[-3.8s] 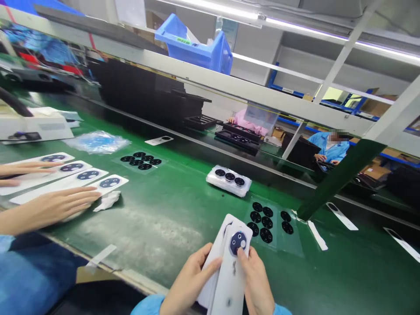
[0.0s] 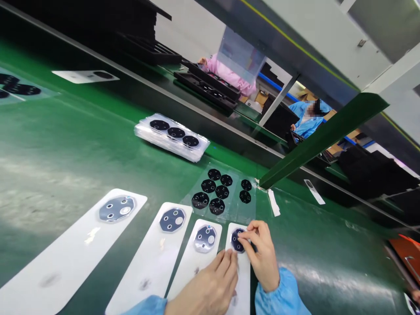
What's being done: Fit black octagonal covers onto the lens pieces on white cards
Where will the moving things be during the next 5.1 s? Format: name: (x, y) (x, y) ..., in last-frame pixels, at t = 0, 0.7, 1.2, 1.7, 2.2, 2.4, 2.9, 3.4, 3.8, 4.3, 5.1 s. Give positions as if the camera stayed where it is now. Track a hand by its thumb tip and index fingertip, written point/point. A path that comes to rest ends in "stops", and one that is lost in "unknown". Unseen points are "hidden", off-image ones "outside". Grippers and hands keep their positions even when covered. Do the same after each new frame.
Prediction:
left hand: (237, 286)/(238, 264) (238, 282)/(232, 258) (238, 282)/(232, 263) (236, 280)/(232, 260) (236, 283)/(234, 256) (235, 283)/(235, 254) stops
right hand: (245, 237)/(239, 238) (245, 238)/(239, 240) (244, 232)/(239, 236) (243, 235)/(238, 240) (245, 234)/(240, 238) (249, 242)/(242, 245) (249, 245)/(242, 248) (248, 246)/(241, 249) (246, 246)/(240, 249) (245, 256)/(237, 249) (250, 241)/(249, 244)

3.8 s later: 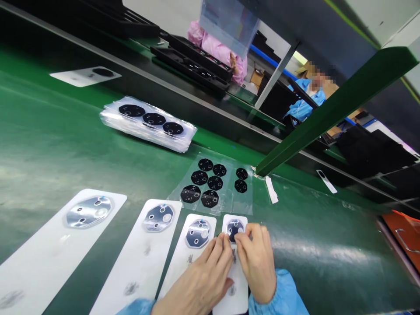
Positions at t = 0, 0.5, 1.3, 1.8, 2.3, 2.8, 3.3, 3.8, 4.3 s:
small black film piece: (236, 234) (235, 234) (238, 233) (219, 235) (196, 239) (198, 237) (194, 229) (205, 238) (216, 247)
left hand: (234, 274)/(232, 245) (234, 272)/(231, 244) (234, 276)/(232, 245) (199, 293)/(205, 269) (190, 292)/(196, 276) (190, 288)/(197, 275) (190, 288)/(196, 277) (190, 287)/(195, 276) (193, 239)/(198, 247)
right hand: (242, 237)/(236, 241) (240, 248)/(233, 241) (246, 232)/(244, 235) (217, 241)/(215, 250) (205, 240)/(194, 249) (205, 238)/(196, 246) (202, 224)/(195, 234) (220, 219)/(217, 226) (219, 243)/(221, 241)

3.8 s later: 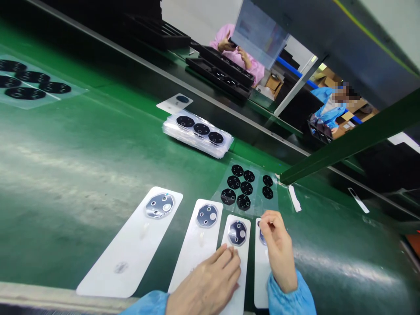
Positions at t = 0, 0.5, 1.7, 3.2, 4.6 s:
small black film piece: (247, 235) (257, 245) (265, 241) stops
left hand: (238, 276)/(240, 267) (236, 235)/(240, 243) (235, 225)/(235, 234) (218, 239)/(234, 232) (195, 243)/(205, 240)
right hand: (263, 221)/(259, 227) (261, 242)/(261, 240) (270, 242)/(267, 242) stops

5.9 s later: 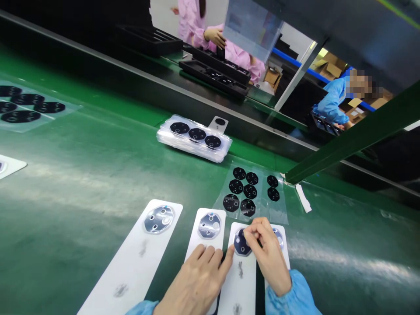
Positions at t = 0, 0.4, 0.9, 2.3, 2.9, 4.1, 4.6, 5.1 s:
left hand: (214, 262)/(231, 248) (214, 260)/(232, 247) (220, 256)/(236, 243) (217, 260)/(235, 242) (215, 261)/(235, 243) (219, 251)/(234, 249) (231, 236)/(237, 244) (236, 236)/(238, 242)
right hand: (248, 231)/(245, 239) (246, 235)/(241, 242) (245, 236)/(240, 241) (244, 233)/(242, 243) (248, 230)/(245, 240) (259, 228)/(258, 241) (268, 229)/(267, 242) (271, 231)/(269, 243)

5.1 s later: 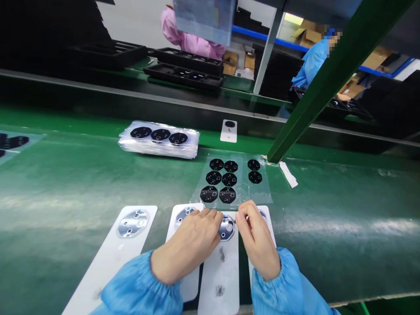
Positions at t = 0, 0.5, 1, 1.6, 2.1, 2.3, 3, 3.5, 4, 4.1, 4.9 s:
small black film piece: hidden hidden hidden (234, 213) (227, 215) (226, 214) (223, 219) (220, 220) (218, 221) stops
left hand: (211, 225)/(216, 231) (211, 223)/(215, 229) (199, 241)/(207, 242) (196, 252)/(214, 234) (196, 254)/(216, 234) (196, 257)/(218, 234) (196, 259)/(220, 230) (199, 259)/(219, 234) (204, 260)/(220, 235) (204, 262)/(220, 236) (201, 265)/(220, 236)
right hand: (241, 213)/(239, 225) (241, 214)/(239, 227) (249, 208)/(246, 212) (237, 213)/(232, 215) (233, 217)/(229, 218) (231, 214)/(228, 218) (227, 218)/(226, 224) (226, 218)/(223, 224) (223, 218)/(221, 226) stops

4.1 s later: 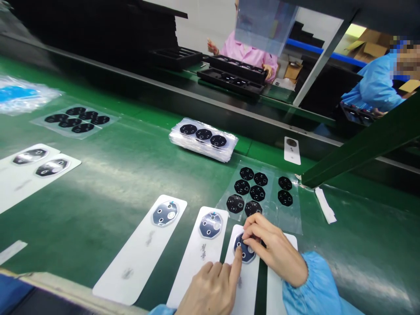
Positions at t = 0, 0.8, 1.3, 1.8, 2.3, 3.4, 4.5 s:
small black film piece: (243, 238) (241, 237) (240, 240) (239, 239) (255, 221) (278, 223) (251, 251)
right hand: (249, 237)/(246, 246) (249, 238)/(245, 244) (248, 237)/(244, 244) (246, 237)/(245, 244) (260, 223)/(257, 229) (281, 223)/(284, 223) (257, 254)/(253, 256)

